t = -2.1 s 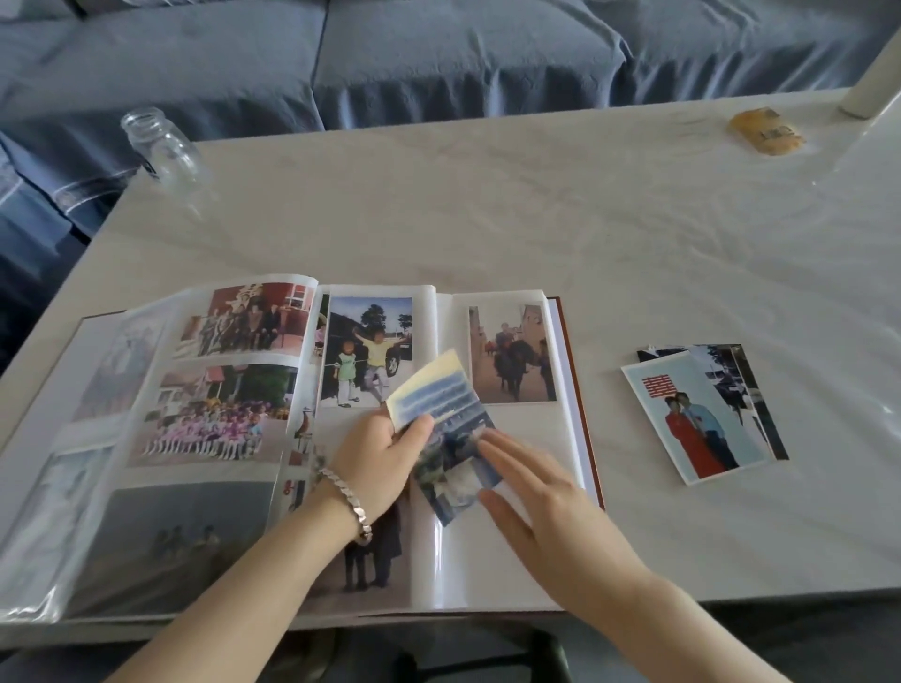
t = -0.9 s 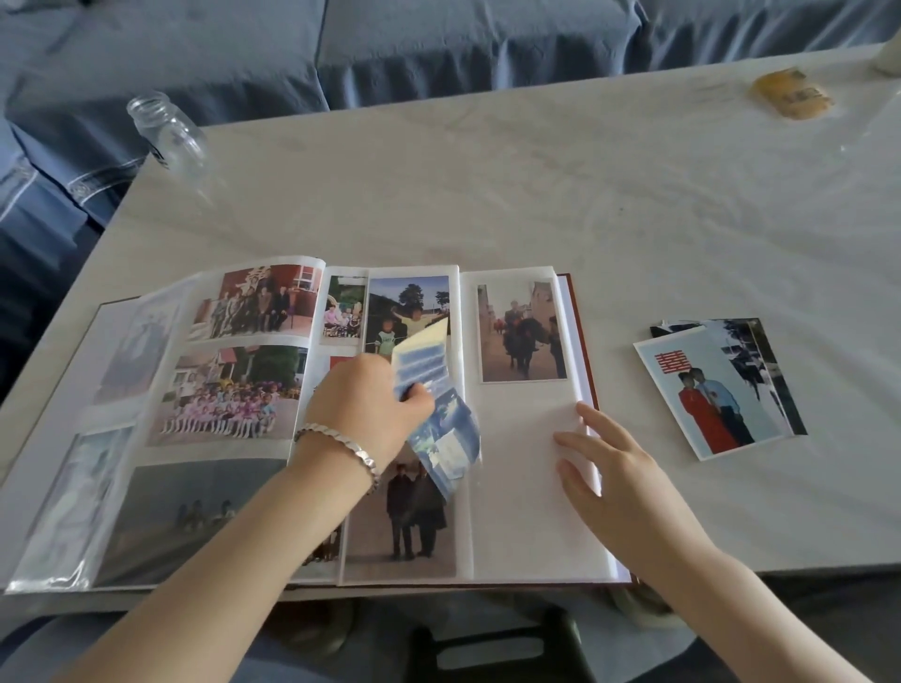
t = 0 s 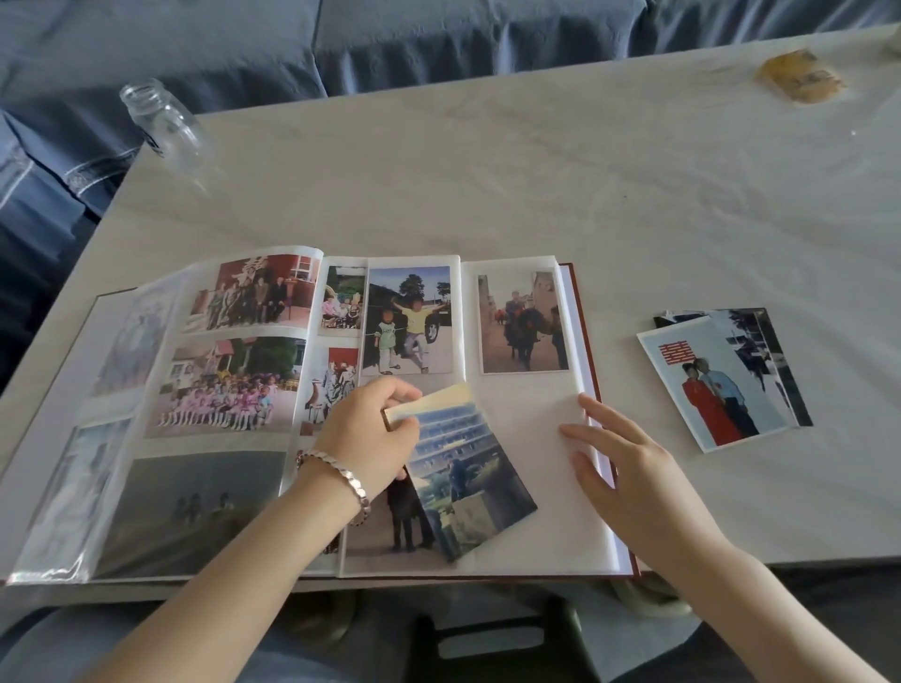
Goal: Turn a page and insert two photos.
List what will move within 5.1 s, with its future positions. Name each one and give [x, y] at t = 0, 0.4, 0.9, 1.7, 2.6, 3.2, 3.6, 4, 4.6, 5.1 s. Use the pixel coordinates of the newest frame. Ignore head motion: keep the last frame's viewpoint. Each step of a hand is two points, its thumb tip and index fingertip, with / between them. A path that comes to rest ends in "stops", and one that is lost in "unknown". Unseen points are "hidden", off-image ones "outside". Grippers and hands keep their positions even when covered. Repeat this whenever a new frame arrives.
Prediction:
photo of a blue building: [462, 470] [460, 492] [484, 488] [530, 485] [546, 489] [534, 478] hidden hidden hidden hidden
photo of a couple in red and blue: [711, 384] [711, 384] [711, 384] [711, 384] [711, 384] [711, 384] [711, 384] [680, 364] [689, 391] [574, 379]
album page with fold-out photo sleeves: [527, 401] [527, 401] [527, 401] [527, 401] [527, 401] [523, 385] [410, 405] stops
left hand: [410, 405]/[421, 393] [424, 417]/[436, 407] [452, 419]/[445, 408] [479, 426]/[483, 449] [509, 467]/[486, 454] [409, 384]/[408, 361] [415, 383]/[431, 339] [444, 389]/[443, 346] [481, 383]/[484, 369] [509, 333]/[526, 358]
right hand: [563, 458]/[547, 428] [563, 461]/[547, 427] [564, 464]/[552, 429] [573, 460]/[553, 428] [577, 454]/[578, 399] [535, 394]/[519, 366] [425, 464]/[396, 424] [639, 390]/[676, 330] [695, 407]/[721, 389] [606, 388]/[603, 383]

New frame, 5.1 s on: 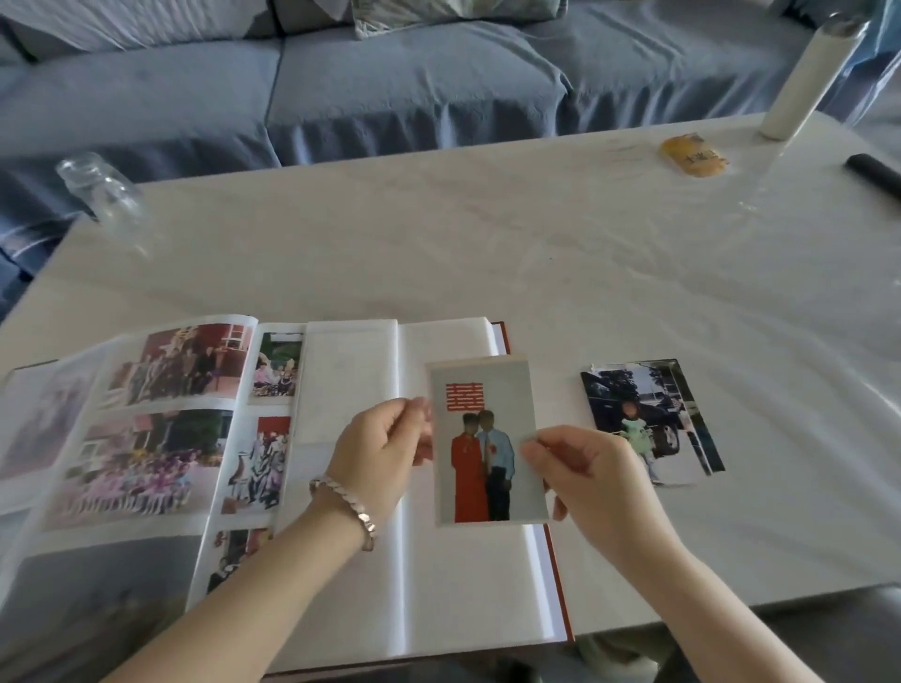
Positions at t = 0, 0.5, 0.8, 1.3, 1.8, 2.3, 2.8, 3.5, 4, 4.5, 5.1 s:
photo of a couple in red and blue: [486, 441] [429, 422] [434, 383] [408, 354] [397, 367] [392, 384] [352, 383] [322, 384] stops
photo of a child in green by a car: [642, 423] [642, 423] [642, 423] [642, 423] [642, 423] [642, 423] [642, 423] [642, 423] [642, 423] [642, 423] [616, 408]
left hand: [424, 398]/[442, 421] [379, 393]/[320, 347] [357, 395]/[315, 353] [349, 391]/[310, 349] [349, 391]/[320, 355] [331, 389]/[330, 351] [329, 390]/[329, 355] [307, 403]/[315, 366] [313, 433]/[288, 381] [275, 450]/[301, 379] [350, 443]/[382, 396]
right hand: [517, 448]/[513, 443] [472, 425]/[463, 427] [473, 389]/[462, 393] [447, 365]/[437, 369] [435, 369]/[428, 378] [427, 394]/[418, 400] [383, 378]/[392, 364] [347, 392]/[361, 405] [361, 396]/[376, 386] [410, 413]/[403, 402] [592, 438]/[613, 407]

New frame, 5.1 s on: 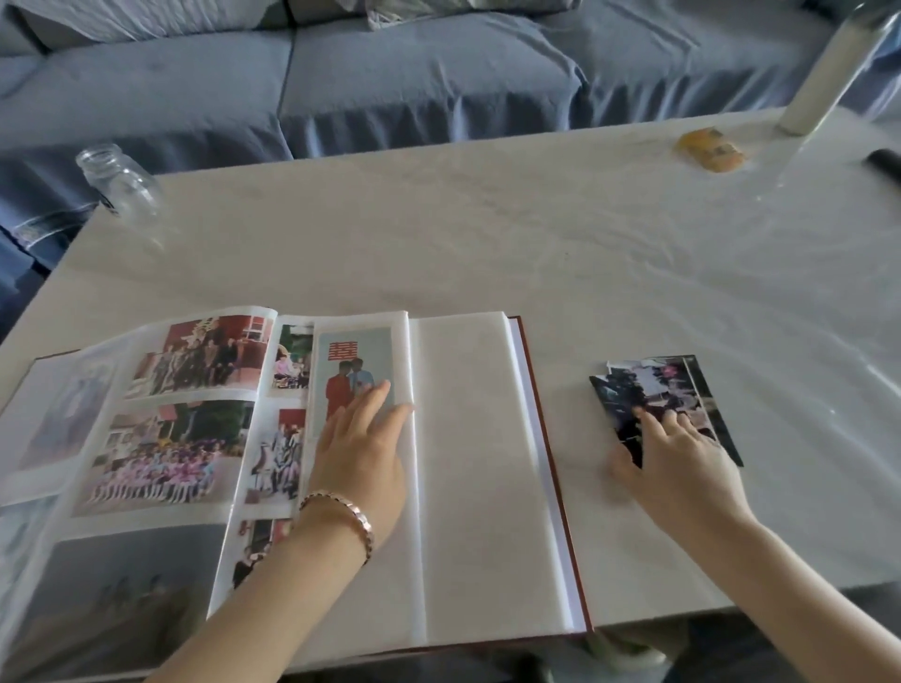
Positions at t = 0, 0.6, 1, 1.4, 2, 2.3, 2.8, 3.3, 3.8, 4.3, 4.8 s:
photo of a child in green by a car: [652, 404] [484, 436] [442, 516] [474, 457] [427, 504] [430, 554] [377, 557] [384, 554] [382, 551] [341, 556] [345, 557]
left hand: [381, 433]/[411, 387] [465, 430]/[474, 436] [409, 455]/[406, 421] [401, 508]/[339, 428] [376, 507]/[354, 426] [355, 478]/[354, 420] [346, 480]/[353, 428] [317, 466]/[285, 426] [309, 467]/[315, 459] [305, 485]/[317, 481] [309, 480]/[320, 474]
right hand: [620, 434]/[640, 404] [492, 500]/[479, 469] [480, 486]/[477, 497] [512, 452]/[509, 452] [469, 509]/[463, 501] [468, 534]/[467, 545] [410, 530]/[415, 546] [439, 522]/[426, 523] [441, 526]/[429, 524] [399, 513]/[395, 530] [400, 522]/[410, 536]

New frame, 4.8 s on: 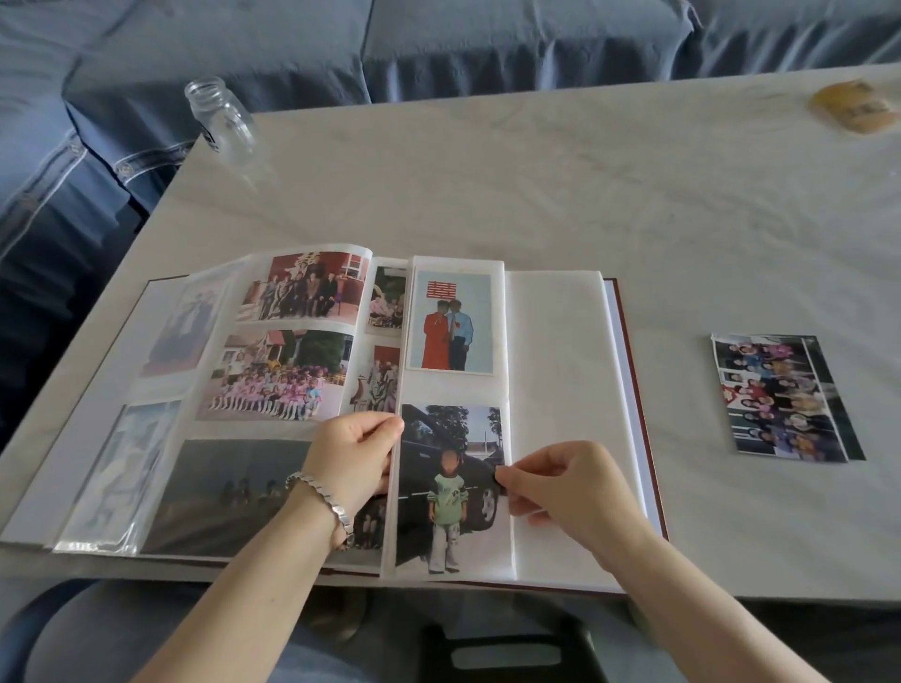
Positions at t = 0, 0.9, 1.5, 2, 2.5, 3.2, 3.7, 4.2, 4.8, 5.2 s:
photo of a child in green by a car: [450, 489] [562, 476] hidden hidden hidden hidden hidden hidden hidden hidden
colorful group photo: [776, 397] [776, 397] [776, 397] [776, 397] [776, 397] [776, 397] [754, 391] [812, 372] [450, 307] [177, 299]
album page with fold-out photo sleeves: [452, 394] [546, 390] [482, 401] [276, 376] [228, 407] [242, 398] stops
left hand: [403, 416]/[414, 413] [553, 404]/[532, 382] [488, 394]/[478, 414] [202, 366]/[198, 373] [290, 373]/[286, 320] [446, 366]/[458, 353] [555, 397]/[567, 391] [605, 386]/[623, 380] [439, 339]/[440, 330] [158, 335]/[129, 323]
right hand: [491, 467]/[500, 481] [565, 380]/[546, 387] [592, 381]/[595, 339] [362, 421]/[348, 348] [300, 421]/[290, 354] [657, 384]/[650, 362] [754, 414]/[822, 383] [860, 363]/[855, 365] [508, 333]/[510, 331] [260, 394]/[276, 353]

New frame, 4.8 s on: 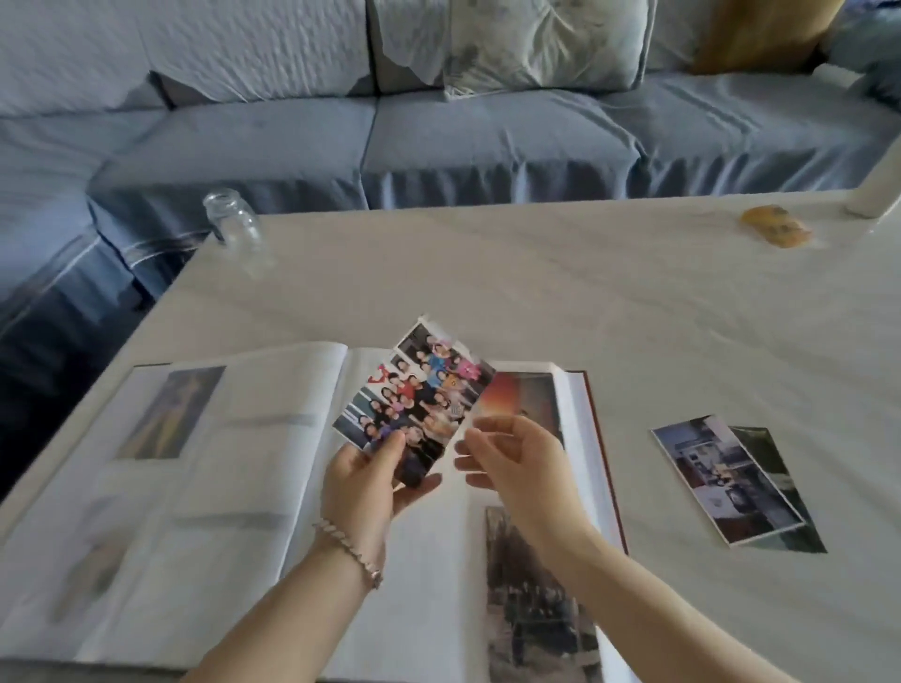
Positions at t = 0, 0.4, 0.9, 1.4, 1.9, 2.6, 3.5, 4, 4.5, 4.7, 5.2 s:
colorful group photo: [415, 401] [158, 396] [116, 386] [172, 401] [250, 391] [264, 389] [253, 384] stops
white-bordered photo of a room with a TV: [726, 479] [726, 479] [726, 479] [726, 479] [726, 479] [726, 479] [726, 479] [726, 479] [726, 479] [726, 479] [699, 466]
left hand: [404, 433]/[406, 424] [133, 432]/[105, 420] [63, 415]/[29, 382] [111, 416]/[105, 387] [192, 405]/[208, 384] [228, 398]/[207, 394] [207, 377]/[192, 383] [208, 384]/[201, 343] [237, 397]/[243, 382] [291, 399]/[301, 405] [439, 448]/[445, 462]
right hand: [466, 429]/[468, 426] [229, 494]/[248, 447] [240, 488]/[260, 474] [237, 489]/[255, 472] [238, 489]/[253, 471] [234, 488]/[252, 472] [243, 487]/[254, 470] [243, 492]/[252, 475] [268, 498]/[262, 490] [386, 465]/[370, 458] [688, 493]/[738, 449]

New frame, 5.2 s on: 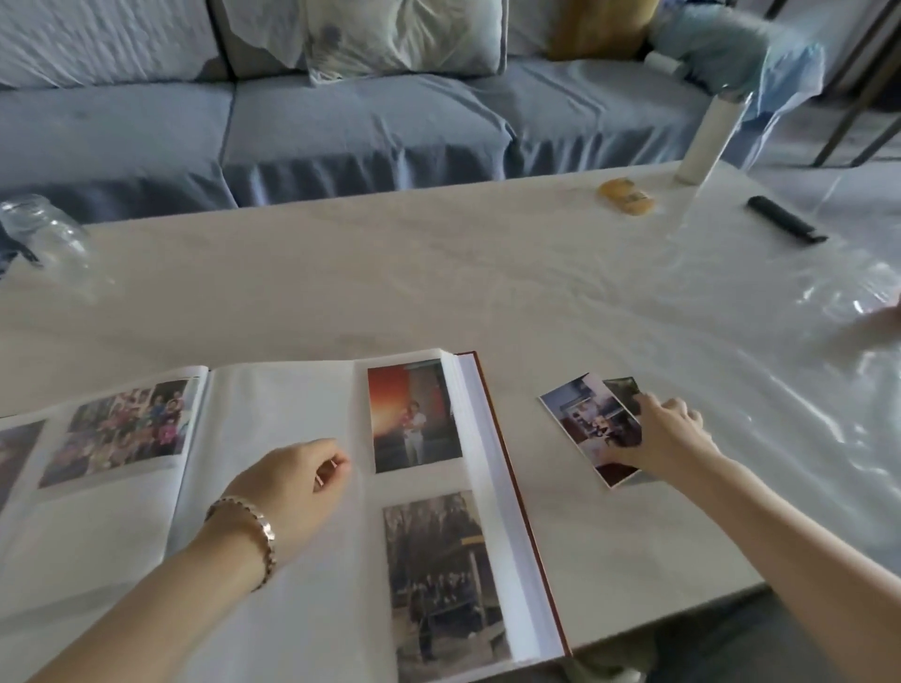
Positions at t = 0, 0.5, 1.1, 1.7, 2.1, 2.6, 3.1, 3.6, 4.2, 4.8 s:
white-bordered photo of a room with a TV: [598, 427] [539, 368] [91, 468] outside outside [29, 556] [29, 557] [43, 548] [65, 544] [51, 543]
left hand: [346, 457]/[354, 470] [383, 458]/[392, 453] [49, 503]/[9, 468] outside outside outside outside outside outside outside
right hand: [593, 453]/[630, 405] [570, 391]/[561, 404] [242, 484]/[224, 465] [159, 468]/[138, 432] [161, 468]/[142, 434] [162, 466]/[143, 436] [175, 449]/[138, 433] [187, 440]/[148, 423] [177, 446]/[138, 426] [175, 448]/[138, 426]

